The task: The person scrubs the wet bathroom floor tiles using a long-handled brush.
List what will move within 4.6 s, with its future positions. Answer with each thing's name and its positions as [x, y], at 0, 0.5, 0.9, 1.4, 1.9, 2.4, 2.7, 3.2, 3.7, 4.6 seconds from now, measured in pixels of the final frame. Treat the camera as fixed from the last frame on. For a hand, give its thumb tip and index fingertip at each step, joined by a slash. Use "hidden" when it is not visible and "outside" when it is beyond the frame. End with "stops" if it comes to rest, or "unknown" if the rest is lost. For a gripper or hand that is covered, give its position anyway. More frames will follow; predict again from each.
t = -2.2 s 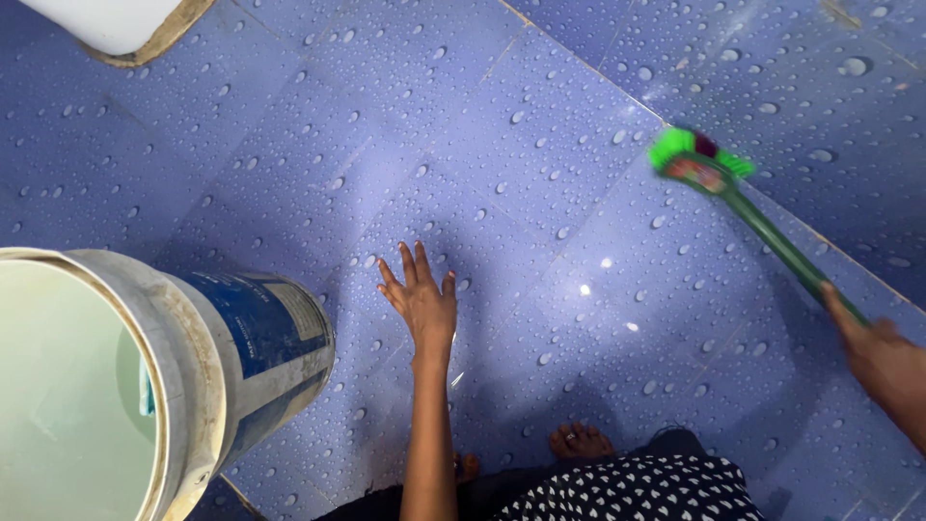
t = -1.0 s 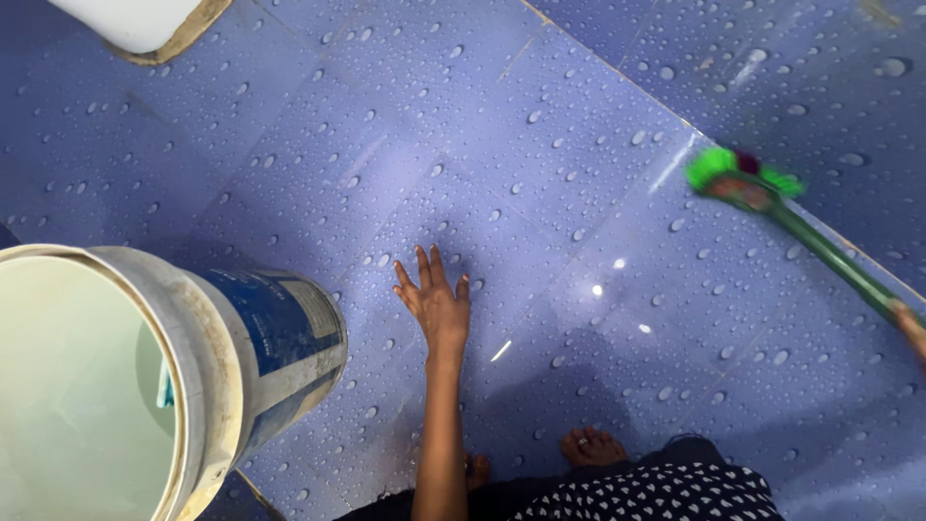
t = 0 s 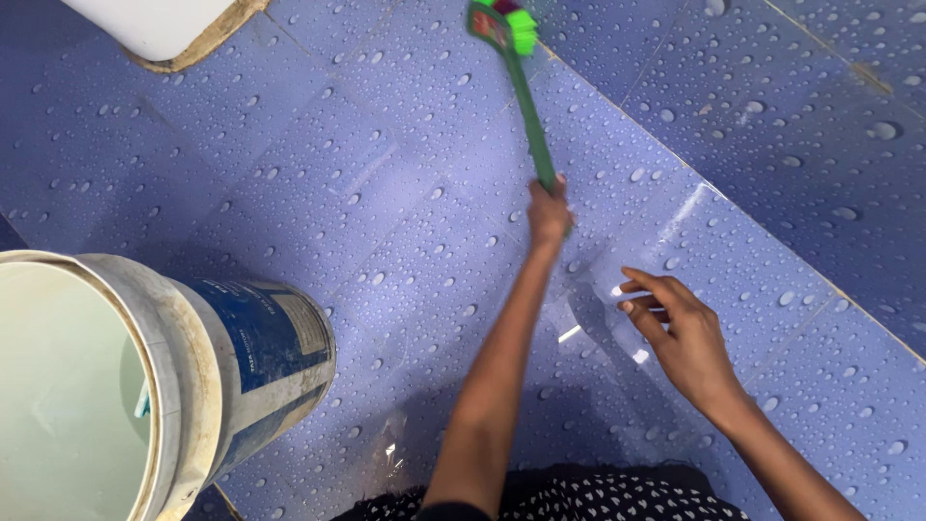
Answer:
green long-handled scrub brush: [527, 110] [531, 111] [570, 145] [563, 131] [558, 128] [579, 153] [597, 154] [576, 120] [568, 114] [575, 95]
left hand: [560, 175]/[549, 184] [576, 176]/[561, 180] [604, 223]/[589, 217] [600, 213]/[579, 206] [599, 211]/[578, 205] [619, 232]/[595, 231] [612, 230]/[613, 223] [605, 196]/[598, 175] [600, 169]/[593, 153] [537, 225]/[535, 205]
right hand: [628, 309]/[622, 273] [632, 330]/[620, 313] [645, 341]/[636, 336] [646, 335]/[635, 333] [649, 336]/[638, 337] [643, 258]/[611, 272] [612, 224]/[616, 221] [604, 211]/[595, 185] [601, 175]/[600, 149] [617, 157]/[618, 132]

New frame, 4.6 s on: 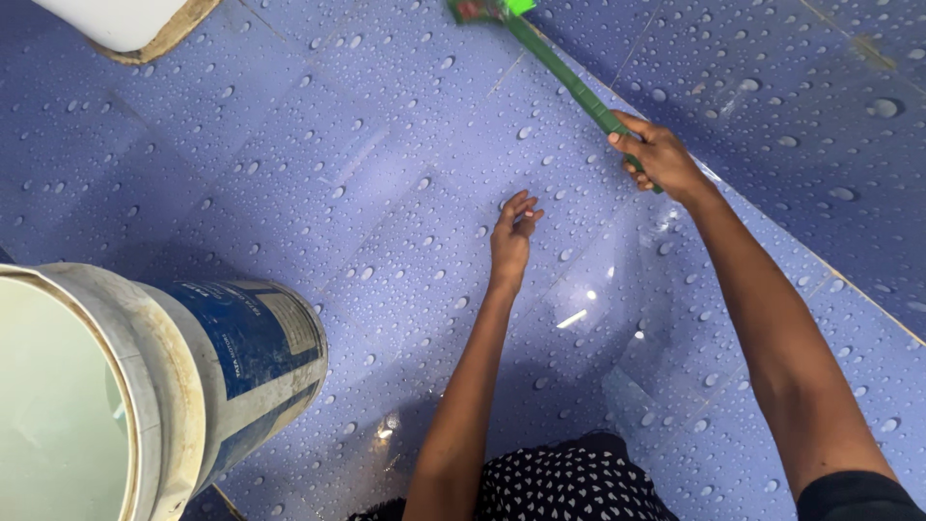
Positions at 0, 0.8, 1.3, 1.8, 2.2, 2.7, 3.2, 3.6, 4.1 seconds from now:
green long-handled scrub brush: [564, 75] [565, 71] [721, 89] [752, 75] [656, 193] [510, 156] [203, 246] [374, 82] [383, 146]
left hand: [529, 213]/[526, 191] [530, 228]/[526, 205] [535, 242]/[530, 221] [563, 257]/[560, 237] [631, 283]/[629, 264] [522, 215]/[524, 228] [243, 240]/[245, 242] [379, 138]/[365, 115] [372, 231]/[356, 197]
right hand: [610, 139]/[611, 113] [620, 143]/[620, 118] [740, 248]/[734, 215] [755, 233]/[747, 202] [682, 303]/[676, 284] [618, 338]/[630, 299] [627, 352]/[623, 330] [643, 348]/[638, 328] [645, 346]/[637, 326]

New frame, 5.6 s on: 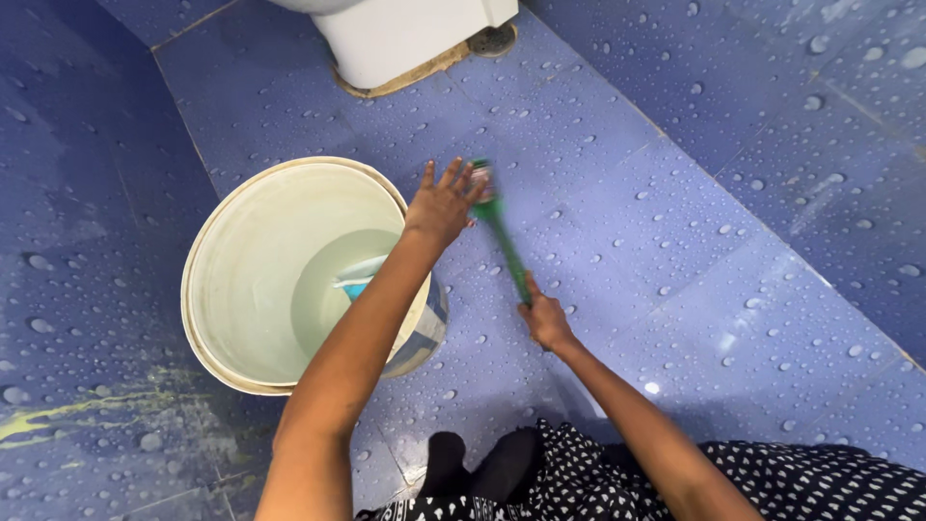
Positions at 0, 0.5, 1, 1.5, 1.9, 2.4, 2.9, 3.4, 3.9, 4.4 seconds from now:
green long-handled scrub brush: [506, 249] [644, 214] [500, 244] [592, 256] [556, 264] [559, 280] [664, 278] [483, 299] [686, 280] [526, 273]
left hand: [474, 221]/[489, 176] [473, 212]/[502, 177] [477, 213]/[505, 179] [479, 214]/[508, 181] [470, 214]/[500, 183] [470, 206]/[503, 181] [472, 205]/[502, 177] [471, 203]/[500, 176] [469, 207]/[497, 177] [467, 205]/[493, 181]
right hand: [526, 307]/[534, 272] [617, 273]/[643, 244] [526, 299]/[531, 269] [593, 319]/[607, 289] [578, 332]/[585, 301] [568, 351]/[581, 317] [636, 338]/[663, 312] [527, 368]/[531, 332] [652, 342]/[686, 317] [558, 345]/[565, 309]

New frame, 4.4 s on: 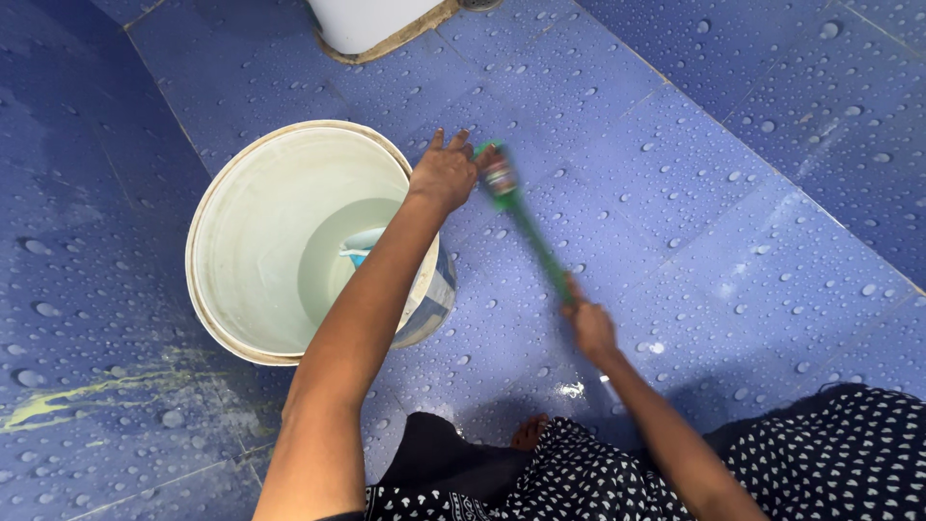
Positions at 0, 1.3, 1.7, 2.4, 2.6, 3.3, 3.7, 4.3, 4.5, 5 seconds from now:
green long-handled scrub brush: [531, 239] [629, 218] [522, 232] [480, 190] [437, 184] [713, 226] [889, 402] [547, 251] [727, 312] [560, 265]
left hand: [466, 170]/[492, 143] [468, 173]/[483, 153] [473, 181]/[481, 156] [488, 167]/[490, 133] [486, 165]/[488, 130] [481, 169]/[482, 136] [479, 172]/[480, 144] [479, 168]/[480, 141] [479, 169]/[479, 142] [473, 175]/[470, 152]
right hand: [568, 309]/[573, 272] [629, 287]/[648, 254] [560, 294]/[560, 261] [506, 245]/[508, 213] [481, 231]/[478, 204] [678, 293]/[711, 276] [795, 408]/[802, 422] [547, 314]/[553, 319] [643, 331]/[642, 341] [555, 331]/[555, 336]

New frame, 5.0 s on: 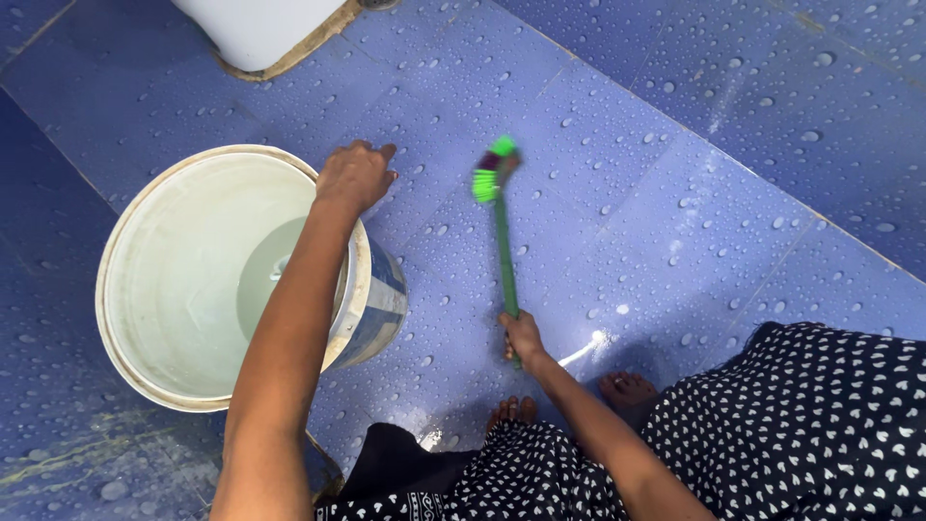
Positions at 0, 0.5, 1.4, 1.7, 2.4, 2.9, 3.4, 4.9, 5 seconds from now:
green long-handled scrub brush: [503, 252] [642, 304] [551, 228] [440, 225] [416, 201] [540, 124] [447, 218] [624, 94] [595, 111]
left hand: [395, 177]/[389, 154] [396, 176]/[390, 151] [401, 164]/[398, 137] [399, 163]/[397, 139] [401, 164]/[396, 139] [404, 161]/[400, 136] [398, 153]/[398, 127] [392, 160]/[393, 138] [391, 162]/[391, 137]
right hand: [508, 316]/[510, 322] [570, 331]/[562, 338] [520, 287]/[523, 295] [477, 276]/[486, 284] [450, 248]/[465, 245] [549, 176]/[553, 140] [515, 236]/[484, 213] [651, 124]/[652, 113] [629, 143]/[632, 130]

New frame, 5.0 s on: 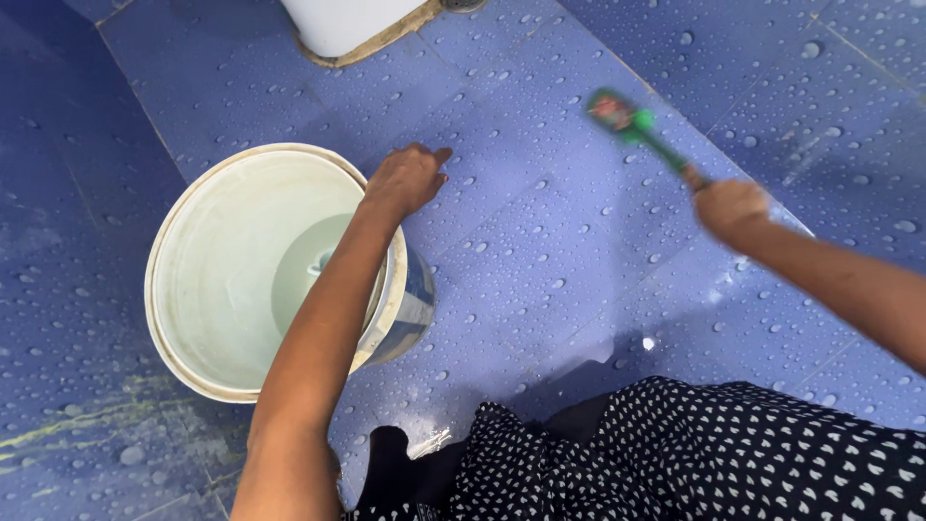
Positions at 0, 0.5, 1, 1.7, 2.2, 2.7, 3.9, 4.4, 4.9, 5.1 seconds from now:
green long-handled scrub brush: [664, 152] [564, 166] [498, 181] [529, 133] [526, 111] [619, 225] [764, 251] [703, 353] [632, 290] [597, 323]
left hand: [444, 178]/[447, 153] [444, 178]/[448, 152] [448, 172]/[452, 151] [452, 160]/[454, 130] [447, 155]/[450, 126] [448, 151]/[449, 124] [431, 166]/[438, 141] [430, 168]/[437, 143] [428, 170]/[437, 144] [425, 174]/[434, 147]
right hand: [697, 193]/[701, 178] [623, 204]/[609, 173] [556, 209]/[534, 182] [558, 177]/[553, 156] [560, 146]/[555, 140] [686, 282]/[668, 246] [835, 350]/[820, 300] [813, 386]/[781, 364] [728, 331]/[728, 318] [687, 319]/[652, 305]

